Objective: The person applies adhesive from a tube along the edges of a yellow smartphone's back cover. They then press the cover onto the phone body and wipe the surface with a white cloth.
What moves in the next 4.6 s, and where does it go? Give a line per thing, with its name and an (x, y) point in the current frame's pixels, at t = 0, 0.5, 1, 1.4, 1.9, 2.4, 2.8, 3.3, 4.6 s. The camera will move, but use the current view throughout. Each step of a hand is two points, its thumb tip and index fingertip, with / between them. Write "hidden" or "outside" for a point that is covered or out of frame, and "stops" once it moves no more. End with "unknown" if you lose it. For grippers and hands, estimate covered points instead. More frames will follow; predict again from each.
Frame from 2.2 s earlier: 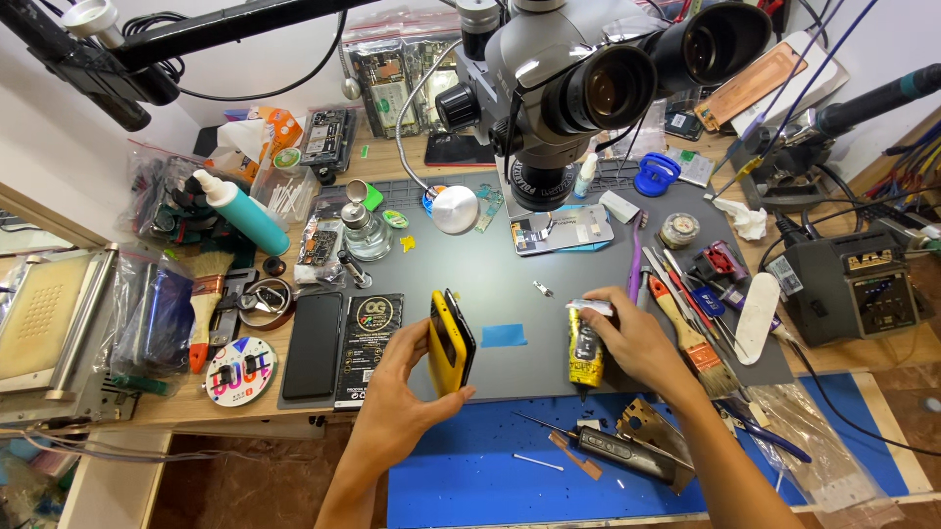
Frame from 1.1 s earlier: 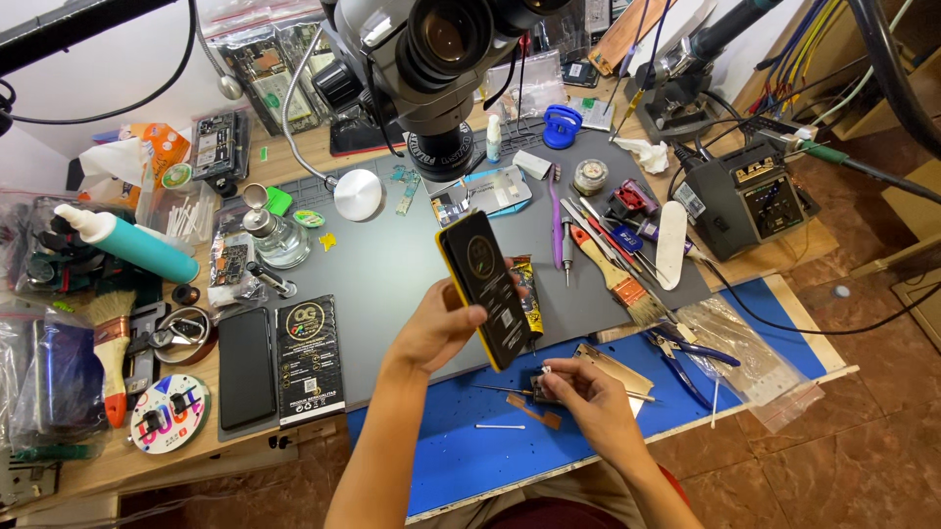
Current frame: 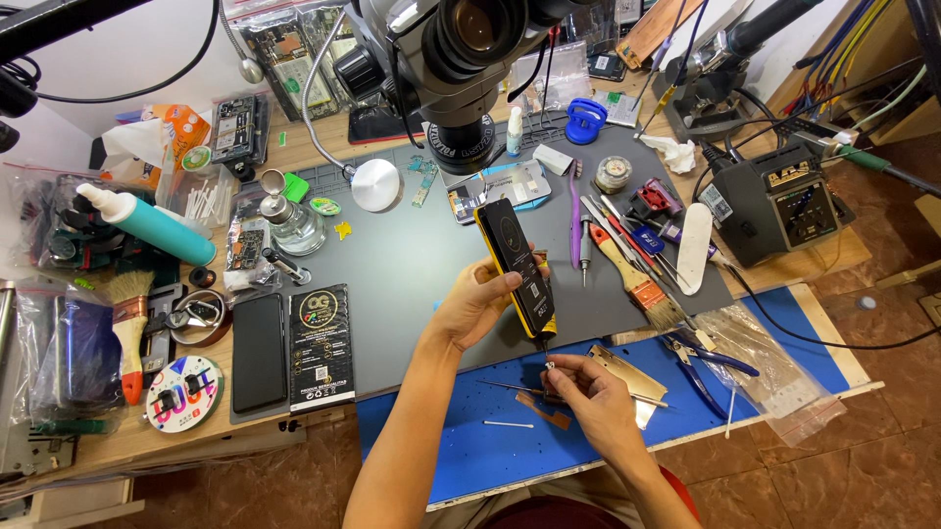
yellow smartphone with black printed face: (515, 267) (515, 268) (515, 268) (514, 269) (510, 269) (423, 290) (413, 306) (407, 324) (442, 369)
yellow and black adhesive tube: (548, 306) (548, 306) (548, 306) (548, 306) (548, 306) (548, 281) stops
small adhesive tube cap: (550, 366) (551, 365) (550, 365) (551, 366) (545, 346) (579, 328) (606, 312) stops
left hand: (520, 278)/(533, 250) (521, 278)/(534, 251) (522, 278)/(533, 250) (521, 279)/(533, 252) (514, 278)/(530, 251) (421, 298)/(441, 264) (409, 321)/(432, 273) (407, 362)/(428, 281) (453, 409)/(450, 339)
right hand: (552, 374)/(547, 361) (552, 374)/(547, 359) (553, 374)/(546, 359) (550, 371)/(560, 376) (546, 361)/(567, 335) (579, 297)/(595, 270) (478, 378)/(485, 353) (484, 397)/(482, 382) (473, 397)/(450, 359)

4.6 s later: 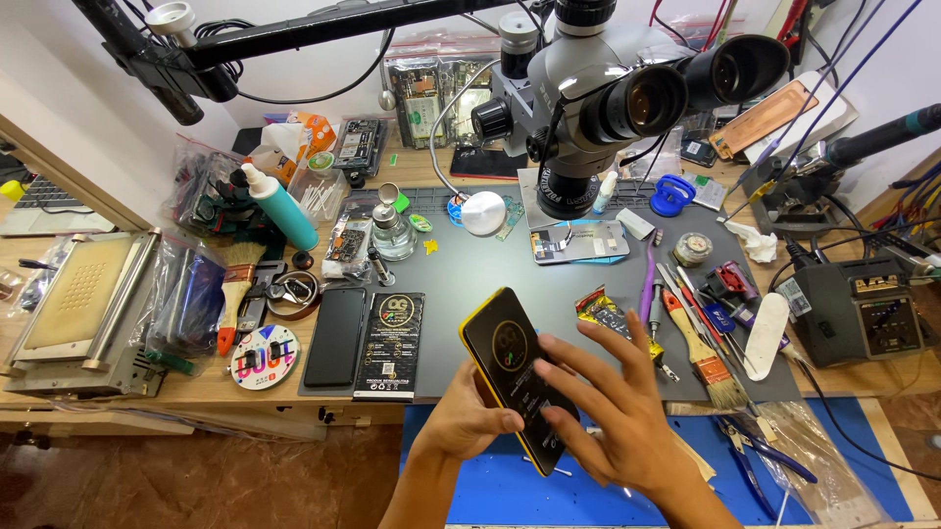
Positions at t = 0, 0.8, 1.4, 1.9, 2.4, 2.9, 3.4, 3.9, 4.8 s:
yellow smartphone with black printed face: (520, 379) (516, 438) (531, 429) (543, 396) (502, 356) (496, 389) (474, 403) (460, 365) (473, 332)
left hand: (520, 419)/(524, 358) (485, 484)/(556, 399) (496, 448)/(570, 404) (558, 405)/(575, 380) (507, 341)/(542, 340) (503, 376)/(521, 361) (478, 392)/(483, 364) (467, 365)/(468, 329) (478, 329)/(486, 306)
right hand: (550, 408)/(538, 368) (549, 398)/(531, 360) (540, 375)/(536, 371) (544, 344)/(545, 347) (532, 415)/(519, 386) (537, 439)/(519, 421) (527, 461)/(509, 442) (510, 416)/(518, 373) (539, 490)/(554, 482)

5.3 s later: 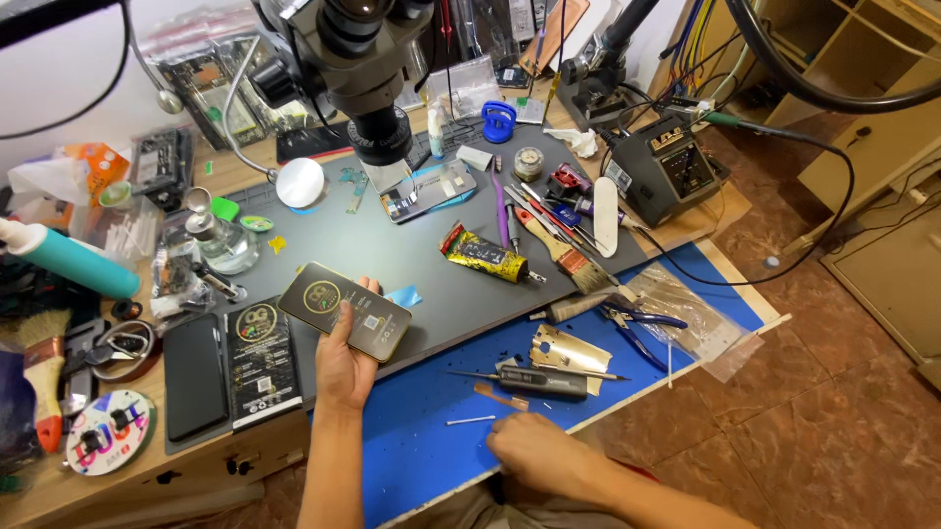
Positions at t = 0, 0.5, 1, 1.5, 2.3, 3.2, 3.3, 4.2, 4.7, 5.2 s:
yellow smartphone with black printed face: (346, 312) (344, 312) (349, 313) (355, 321) (392, 315) (447, 323) (449, 321) (422, 321) stops
small blue plastic film: (403, 297) (403, 297) (403, 297) (403, 297) hidden (406, 303) (408, 302) (365, 271) (353, 282) (342, 271)
blue-lined pull-out drawer: (544, 382) (562, 400) (564, 391) stops
left hand: (344, 303)/(354, 283) (345, 305)/(351, 284) (349, 306)/(359, 284) (352, 315)/(368, 291) (386, 310)/(401, 289) (393, 321)/(391, 312) (392, 322)/(391, 318) (350, 282)/(349, 274) (336, 282)/(341, 269) (338, 271)/(332, 269)
right hand: (513, 462)/(509, 459) outside/(538, 526) (480, 442)/(487, 432) (402, 332)/(403, 290) (400, 308)/(392, 280) (452, 313)/(439, 306) (454, 311)/(440, 307) (419, 316)/(413, 300) (424, 318)/(412, 283) (430, 315)/(419, 281)

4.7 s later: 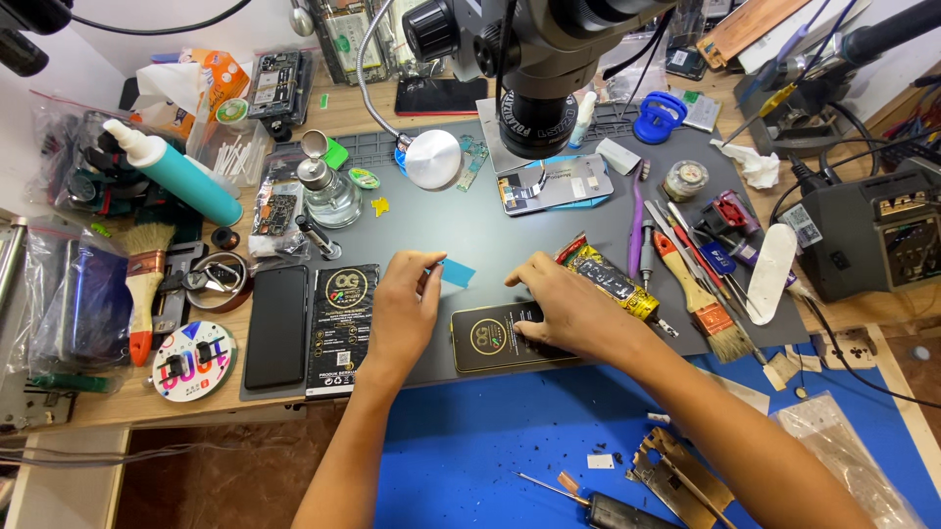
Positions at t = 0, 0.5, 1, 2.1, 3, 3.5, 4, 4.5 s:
small blue plastic film: (453, 272) (442, 255) stops
left hand: (437, 269)/(445, 256) (439, 256)/(435, 254) (448, 253)/(451, 245) (548, 345)/(553, 334) (546, 351)/(550, 329) (498, 322)/(509, 295) (475, 323)/(453, 337) (499, 342)/(458, 369)
right hand: (521, 334)/(515, 290) (523, 327)/(522, 288) (521, 329)/(531, 312) (605, 338)/(588, 318) (577, 336)/(561, 317) (580, 343)/(560, 323) (570, 342)/(560, 326) (570, 347)/(555, 326)

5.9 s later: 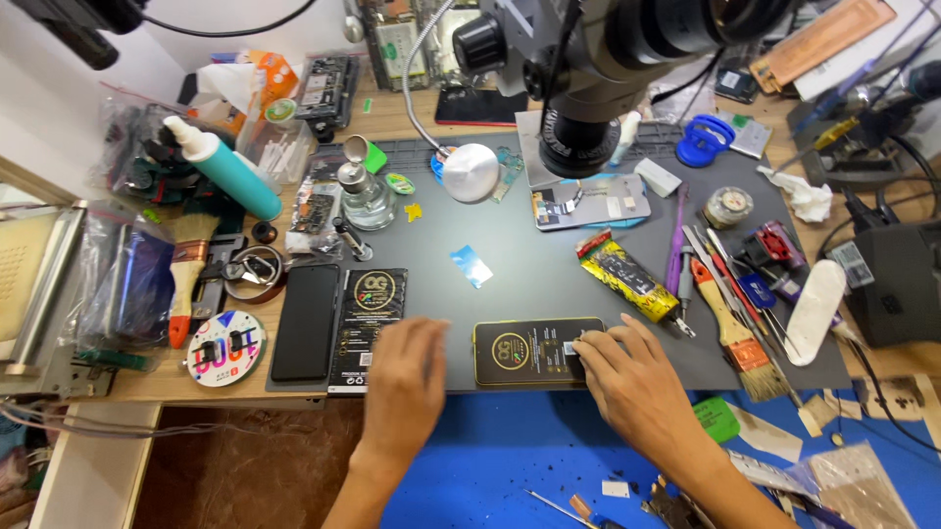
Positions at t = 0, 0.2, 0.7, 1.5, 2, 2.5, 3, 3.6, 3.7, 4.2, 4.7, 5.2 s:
crumpled white cloth: (801, 195) (801, 195) (801, 195) (801, 195) (786, 174) (736, 235) (545, 279) (360, 210) (339, 178) (343, 175) (340, 175) (320, 177)
left hand: (437, 340)/(446, 323) (539, 370)/(545, 359) (563, 375)/(568, 346) (562, 381)/(564, 346) (556, 386)/(558, 348) (572, 388)/(568, 350) (574, 384)/(566, 349) (584, 394)/(564, 357) (576, 394)/(560, 366) (574, 393)/(566, 364) (572, 396)/(564, 361) (557, 384)/(567, 371)
right hand: (583, 361)/(575, 344) (584, 358)/(574, 341) (602, 358)/(591, 334) (594, 356)/(579, 341) (783, 219)/(776, 186) (760, 234)/(739, 225) (563, 280)/(554, 272) (412, 220)/(374, 207) (381, 184)/(356, 176) (370, 179)/(364, 183) (367, 180)/(363, 186) (359, 185)/(340, 172)

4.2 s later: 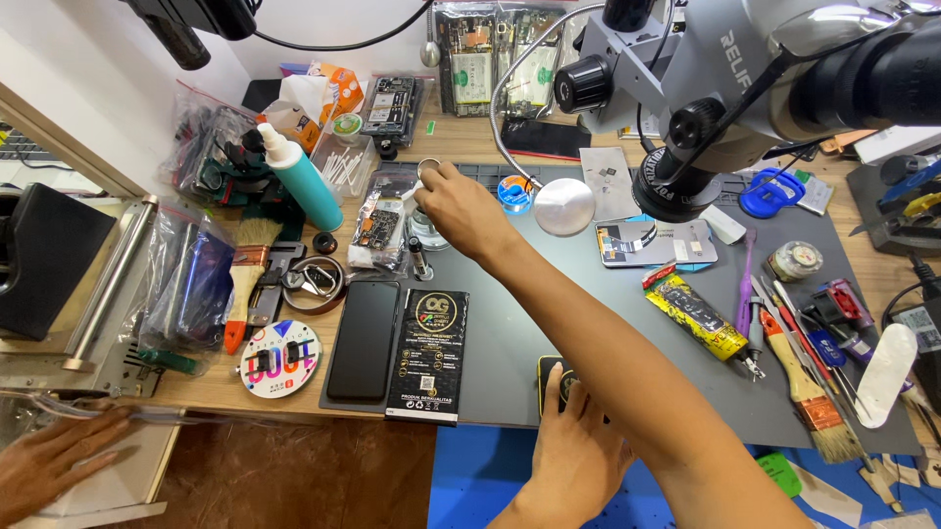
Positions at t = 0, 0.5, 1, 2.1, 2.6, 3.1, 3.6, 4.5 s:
yellow smartphone with black printed face: (585, 392) (585, 395) (591, 397) (605, 391) (628, 389) (635, 416) (635, 434) (637, 442)
crumpled white cloth: (413, 197) (411, 196) (407, 199) (783, 414) (795, 427) (726, 440) (685, 521) (765, 437)
left hand: (638, 437)/(627, 405) (638, 440)/(628, 403) (623, 427)/(632, 414) (626, 414)/(602, 367) (655, 384)/(647, 373) (663, 397)/(654, 367) (665, 415)/(656, 362) (656, 438)/(638, 378)
right hand: (437, 202)/(430, 206) (434, 203)/(430, 208) (440, 209)/(424, 195) (780, 427)/(763, 395) (795, 441)/(781, 401) (737, 456)/(697, 406) outside/(656, 509) (791, 440)/(754, 404)

